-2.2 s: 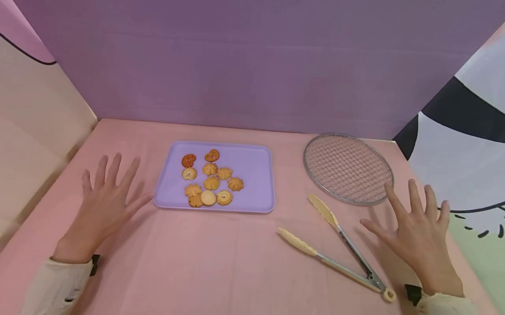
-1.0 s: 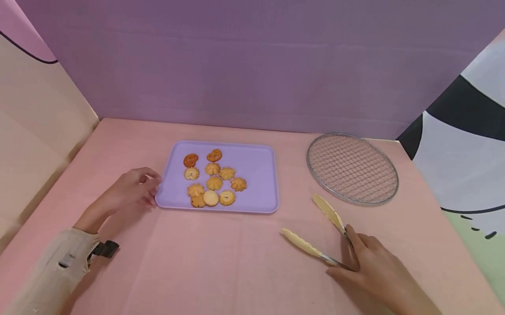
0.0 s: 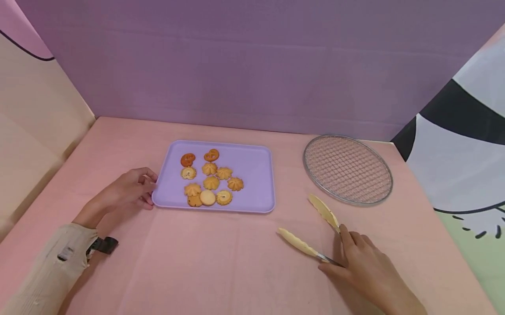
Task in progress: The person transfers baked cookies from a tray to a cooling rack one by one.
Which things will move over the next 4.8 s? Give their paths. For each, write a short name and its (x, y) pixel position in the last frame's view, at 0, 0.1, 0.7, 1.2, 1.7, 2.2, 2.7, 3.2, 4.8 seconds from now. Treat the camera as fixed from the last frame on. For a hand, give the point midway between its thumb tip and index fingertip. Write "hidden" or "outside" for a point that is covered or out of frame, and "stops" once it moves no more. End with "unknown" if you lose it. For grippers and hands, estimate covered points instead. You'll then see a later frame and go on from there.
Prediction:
metal tongs with yellow tips: (327, 243) (328, 244) (324, 235) (317, 223) (297, 203) (281, 192) (273, 188) (267, 191) (309, 170)
golden swirl cookie: (235, 184) (235, 184) (235, 184) (235, 184) (235, 184) (235, 184) (235, 184) (235, 183) (276, 154)
right hand: (337, 243) (338, 243) (335, 232) (328, 219) (308, 201) (292, 192) (284, 190) (280, 193) (318, 174)

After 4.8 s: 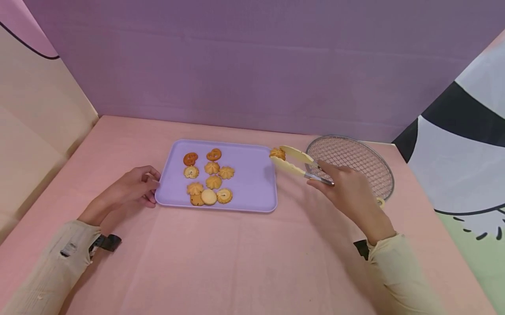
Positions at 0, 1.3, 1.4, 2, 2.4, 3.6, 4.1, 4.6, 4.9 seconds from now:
metal tongs with yellow tips: (310, 170) (343, 163) (346, 163) (349, 166) (350, 166) (336, 163) (308, 171) (285, 182) (278, 185)
golden swirl cookie: (278, 154) (317, 144) (320, 144) (324, 149) (324, 150) (323, 154) stops
right hand: (319, 174) (352, 165) (353, 165) (356, 168) (356, 169) (343, 168) (318, 175) (296, 185) (290, 186)

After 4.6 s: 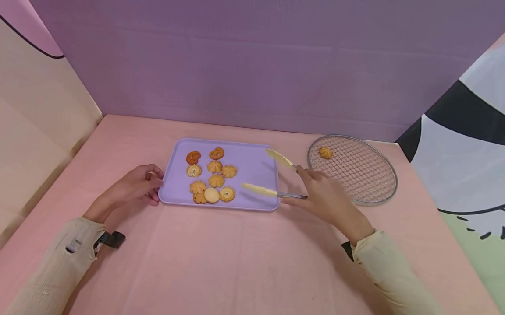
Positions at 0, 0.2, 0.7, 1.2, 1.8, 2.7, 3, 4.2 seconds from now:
metal tongs with yellow tips: (287, 181) (281, 184) (267, 179) (257, 179) (256, 182) (271, 182) (283, 181) (339, 178)
golden swirl cookie: (230, 171) (230, 171) (230, 171) (230, 171) (228, 173) (239, 171) (250, 168) (306, 159)
right hand: (299, 183) (292, 184) (279, 183) (270, 183) (268, 186) (282, 183) (293, 184) (345, 185)

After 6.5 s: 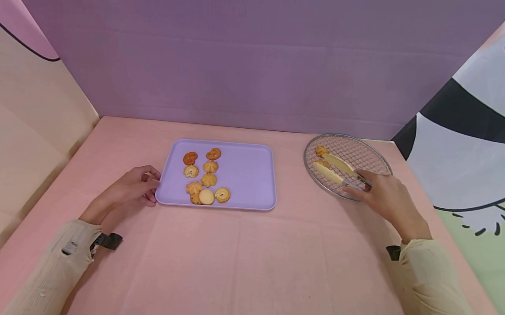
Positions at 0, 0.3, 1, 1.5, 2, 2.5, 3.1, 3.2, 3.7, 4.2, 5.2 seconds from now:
metal tongs with yellow tips: (350, 179) (343, 178) (319, 183) (299, 187) (271, 189) (259, 192) (257, 196) (255, 197) (255, 198) (260, 192) (301, 168)
pale ring-shaped cookie: (223, 194) (223, 194) (223, 194) (223, 194) (223, 194) (223, 194) (223, 194) (222, 191) (222, 190) (225, 184) (266, 152)
right hand: (355, 182) (350, 185) (329, 186) (310, 188) (284, 191) (272, 193) (267, 197) (267, 198) (267, 198) (271, 193) (311, 173)

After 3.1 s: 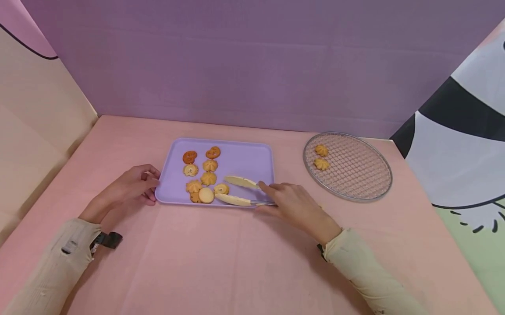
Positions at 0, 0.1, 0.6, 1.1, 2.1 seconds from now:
metal tongs with yellow tips: (256, 194) (255, 196) (255, 196) (260, 191) (300, 167)
pale ring-shaped cookie: (222, 190) (222, 189) (222, 189) (225, 183) (266, 151)
right hand: (267, 196) (267, 197) (267, 197) (270, 192) (310, 171)

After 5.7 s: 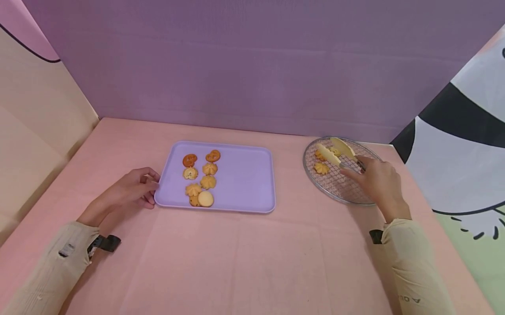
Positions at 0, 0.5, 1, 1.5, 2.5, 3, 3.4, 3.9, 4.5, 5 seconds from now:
metal tongs with yellow tips: (349, 161) (327, 163) (301, 168) (266, 177) (245, 195) (240, 198) (242, 197) (249, 191) (267, 186) (296, 177)
plain pale round cookie: (205, 199) (205, 199) (205, 199) (205, 199) (205, 199) (209, 192) (214, 188) (217, 179) (233, 172) (262, 161)
right hand: (355, 165) (336, 166) (312, 171) (277, 178) (257, 197) (254, 202) (256, 202) (260, 194) (279, 190) (305, 183)

